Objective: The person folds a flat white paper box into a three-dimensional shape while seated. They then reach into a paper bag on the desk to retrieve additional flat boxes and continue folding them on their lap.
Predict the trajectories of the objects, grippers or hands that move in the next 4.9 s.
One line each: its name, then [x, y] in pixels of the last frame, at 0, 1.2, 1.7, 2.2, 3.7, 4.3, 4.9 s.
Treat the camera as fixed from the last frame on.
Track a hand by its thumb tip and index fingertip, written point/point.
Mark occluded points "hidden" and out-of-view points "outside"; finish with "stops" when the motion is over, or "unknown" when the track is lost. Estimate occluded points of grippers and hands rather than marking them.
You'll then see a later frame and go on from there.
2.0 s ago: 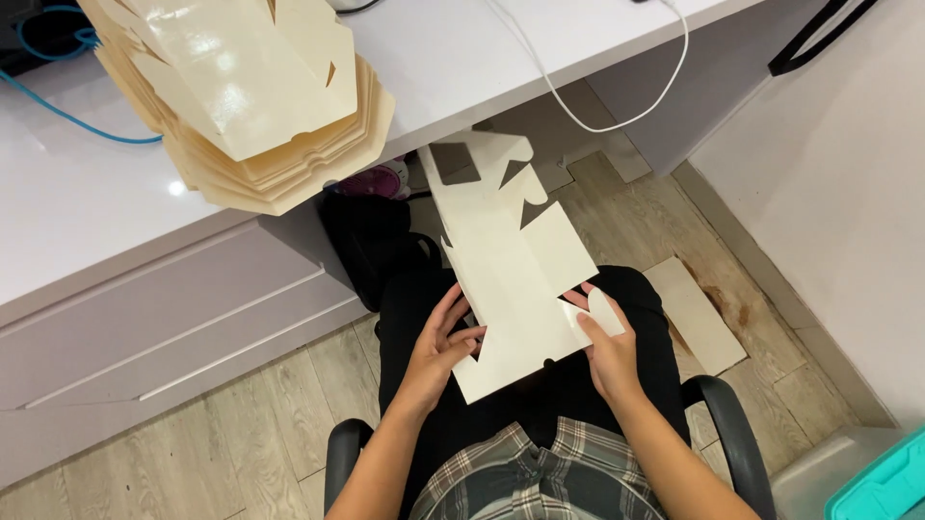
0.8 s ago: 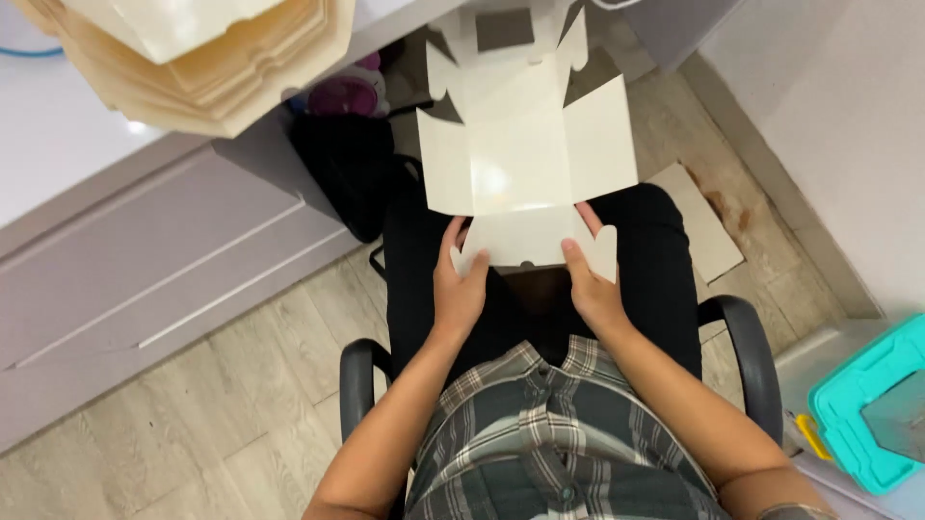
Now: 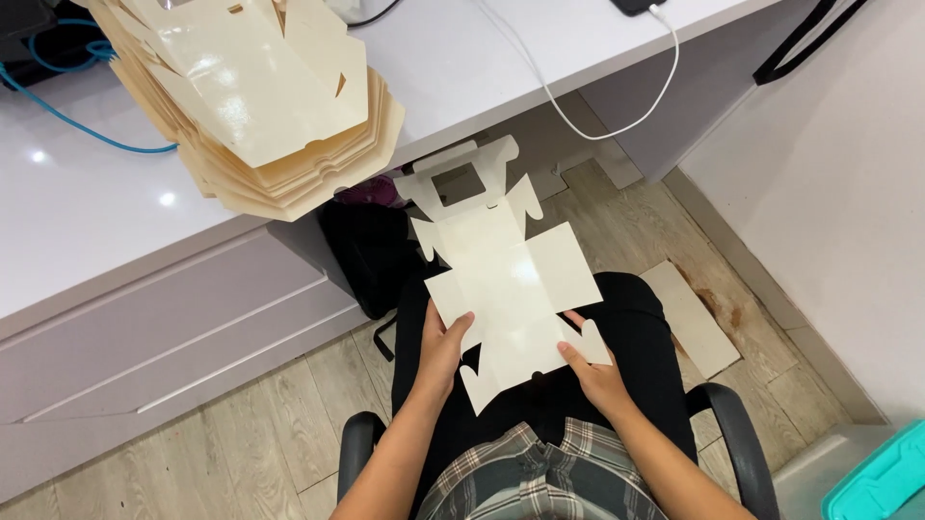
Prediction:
left hand: [476, 314]/[439, 285] [467, 331]/[444, 292] [465, 333]/[442, 294] [466, 333]/[441, 294] [477, 317]/[445, 291] stops

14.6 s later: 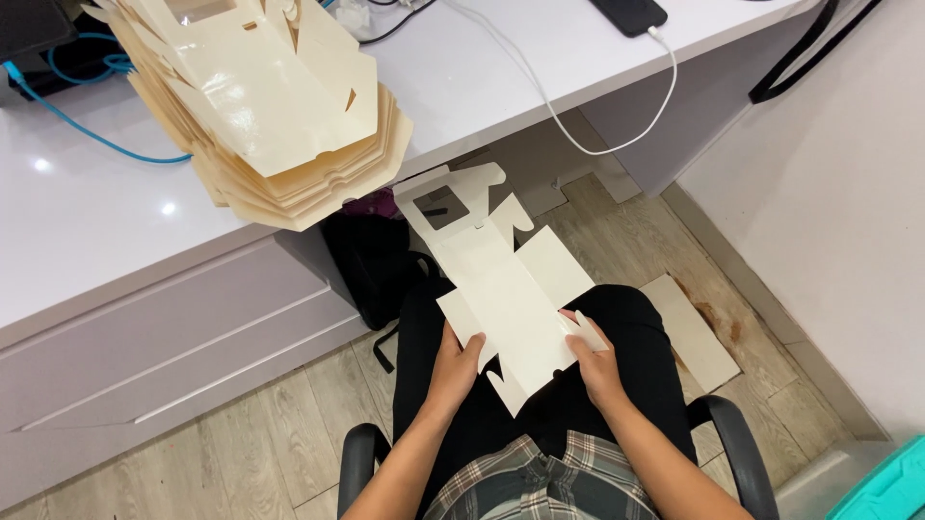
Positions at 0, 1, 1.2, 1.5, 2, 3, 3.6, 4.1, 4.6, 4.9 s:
flat white paper box with window: [502, 289] [500, 289] [499, 288] [500, 288] [497, 288] [509, 283] [553, 311] [569, 320] [549, 342] [514, 338]
left hand: [484, 338]/[455, 310] [485, 337]/[455, 309] [483, 336]/[453, 309] [484, 336]/[453, 307] [481, 335]/[451, 308] [474, 331]/[430, 288] [498, 361]/[533, 342] [543, 336]/[547, 341] [528, 348]/[517, 355] [500, 353]/[517, 333]
right hand: [566, 339]/[561, 315] [566, 337]/[560, 314] [564, 338]/[559, 314] [564, 339]/[559, 314] [561, 338]/[557, 314] [587, 326]/[585, 301] [647, 297]/[624, 276] [652, 327]/[663, 271] [665, 331]/[665, 315] [624, 356]/[630, 343]

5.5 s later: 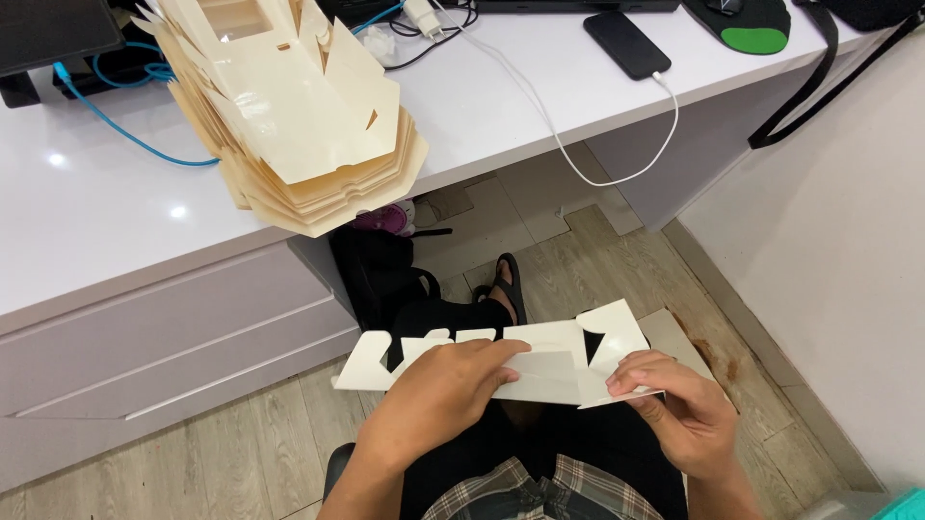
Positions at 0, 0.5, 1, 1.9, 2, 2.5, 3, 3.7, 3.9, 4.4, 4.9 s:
flat white paper box with window: [506, 358] [509, 350] [474, 346] [362, 415] [354, 431] [310, 490] [304, 444] [148, 365] outside outside [264, 16]
left hand: [510, 376]/[524, 353] [504, 375]/[535, 362] [500, 386]/[521, 379] [409, 446]/[422, 436] [394, 462]/[407, 455] outside [339, 452]/[332, 451] [92, 274]/[149, 305] unknown
right hand: [631, 397]/[629, 381] [602, 427]/[606, 403] [549, 386]/[547, 363] [435, 441]/[403, 426] [430, 452]/[393, 436] [421, 515]/[403, 512] [376, 373]/[366, 384] [294, 266]/[295, 292] [281, 102]/[259, 118] outside outside

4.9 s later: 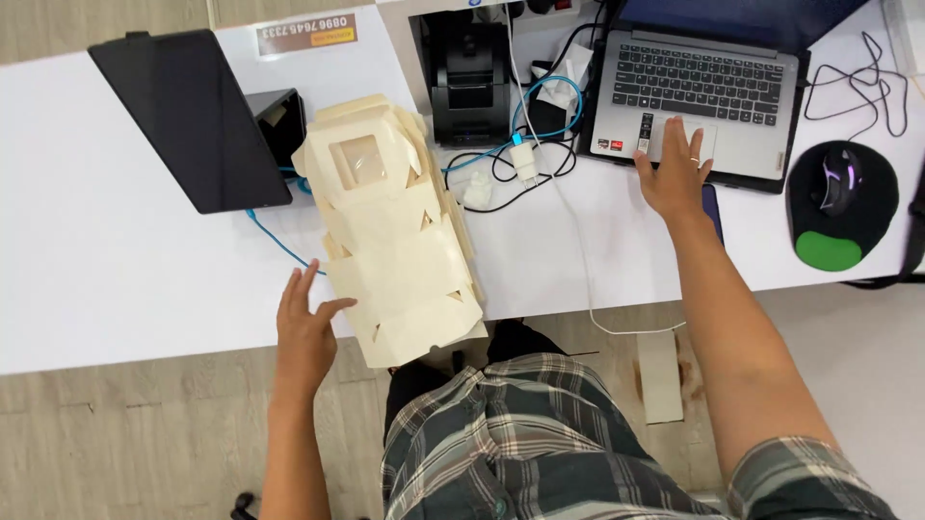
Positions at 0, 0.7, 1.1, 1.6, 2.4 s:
flat white paper box with window: [390, 243] [395, 232] [417, 256] [283, 343] outside
stack of flat cream paper boxes: [393, 248] [397, 239] [410, 266] [259, 346] outside
left hand: [323, 311]/[348, 300] [371, 295]/[346, 281] [331, 345]/[337, 315] [171, 441]/[145, 410] outside
right hand: [641, 154]/[671, 122] [453, 256]/[480, 227] [445, 327]/[456, 291] [263, 421]/[269, 392] outside/[33, 334]

